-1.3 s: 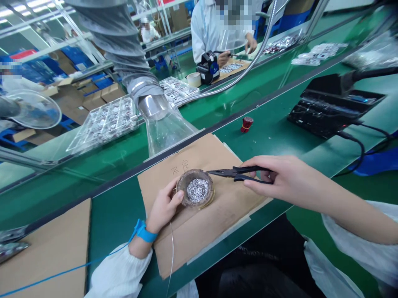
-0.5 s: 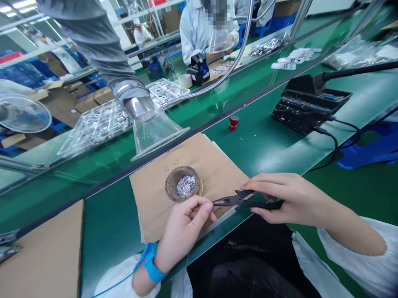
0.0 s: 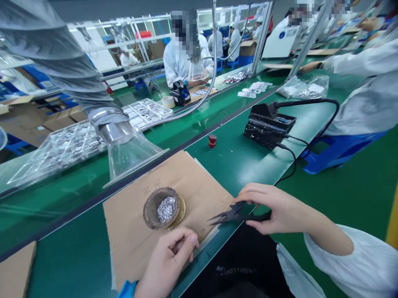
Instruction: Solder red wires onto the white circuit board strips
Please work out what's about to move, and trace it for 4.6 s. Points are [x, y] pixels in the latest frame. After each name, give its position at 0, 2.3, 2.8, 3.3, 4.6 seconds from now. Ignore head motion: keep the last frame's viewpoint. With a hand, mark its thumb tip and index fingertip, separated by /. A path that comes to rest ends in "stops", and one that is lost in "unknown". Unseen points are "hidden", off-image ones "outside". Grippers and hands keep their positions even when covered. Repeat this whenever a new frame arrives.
black pliers: [238, 214] [230, 142] stops
round brown solder scrap container: [164, 209] hidden [166, 210] [228, 109] [233, 121]
thin solder wire: [202, 233] hidden hidden hidden [164, 205]

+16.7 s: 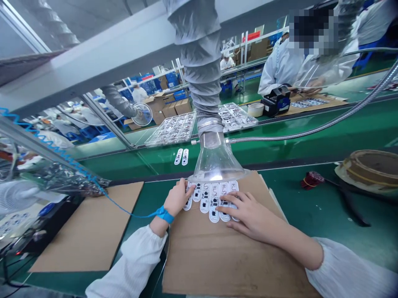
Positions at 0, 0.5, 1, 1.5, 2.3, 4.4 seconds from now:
thin solder wire: hidden [163, 256] [156, 236] [152, 224] [142, 227] [222, 252]
white circuit board strip: [178, 156] [178, 156] [178, 156] [167, 159] [161, 160] [187, 226]
white circuit board strip: [185, 157] [185, 157] [185, 157] [171, 158] [164, 159] [197, 225]
white circuit board strip: [188, 194] [188, 190] [206, 224] stops
left hand: [193, 186]/[188, 189] [191, 184]/[187, 186] [188, 179]/[182, 184] [170, 163]/[166, 161] [165, 166]/[161, 164] [212, 256]/[198, 272]
right hand: [227, 221]/[217, 211] [228, 220]/[217, 206] [230, 211]/[226, 204] [230, 209]/[226, 200] [230, 210]/[226, 200] [234, 245]/[236, 259]

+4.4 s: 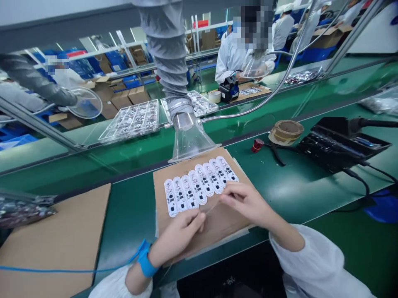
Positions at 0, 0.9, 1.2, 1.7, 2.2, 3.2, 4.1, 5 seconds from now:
thin solder wire: [210, 209] [184, 192] [177, 187] [199, 177] [199, 178] [201, 177] stops
black soldering iron: [364, 123] outside [320, 162] [261, 151] [248, 151] [248, 151] [248, 151] [243, 153]
right hand: [218, 200]/[221, 209] outside [302, 152]/[293, 152] [258, 155]/[261, 162] [251, 160]/[254, 166] [250, 161]/[253, 167] [252, 161]/[254, 166] [246, 165]/[249, 169]

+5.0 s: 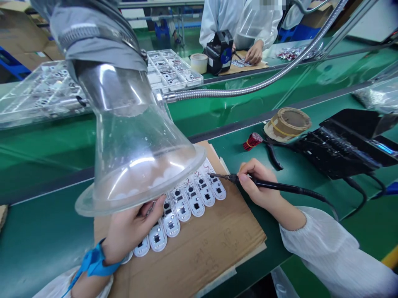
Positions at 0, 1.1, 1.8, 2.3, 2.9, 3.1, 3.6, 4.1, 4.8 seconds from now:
thin solder wire: [174, 187] [168, 192] [166, 191] [168, 191] [154, 193] [156, 193] [154, 194] [156, 196] [145, 194]
black soldering iron: [250, 180] [243, 186] [239, 187] [239, 185] [233, 193] [232, 193] [232, 194] [227, 196] [219, 193]
left hand: [160, 198]/[150, 213] [154, 197]/[145, 213] [152, 196]/[145, 212] [154, 197]/[155, 207] [141, 198]/[141, 203] [144, 197]/[143, 202] [143, 199]/[144, 203] [145, 199]/[145, 204] [135, 198]/[134, 204]
right hand: [239, 174]/[242, 178] [233, 177]/[236, 183] [228, 180]/[230, 184] [227, 177]/[231, 183] [226, 181]/[227, 189] [223, 182]/[225, 190] [225, 184]/[226, 191] [216, 188]/[219, 194] [210, 185]/[213, 191]

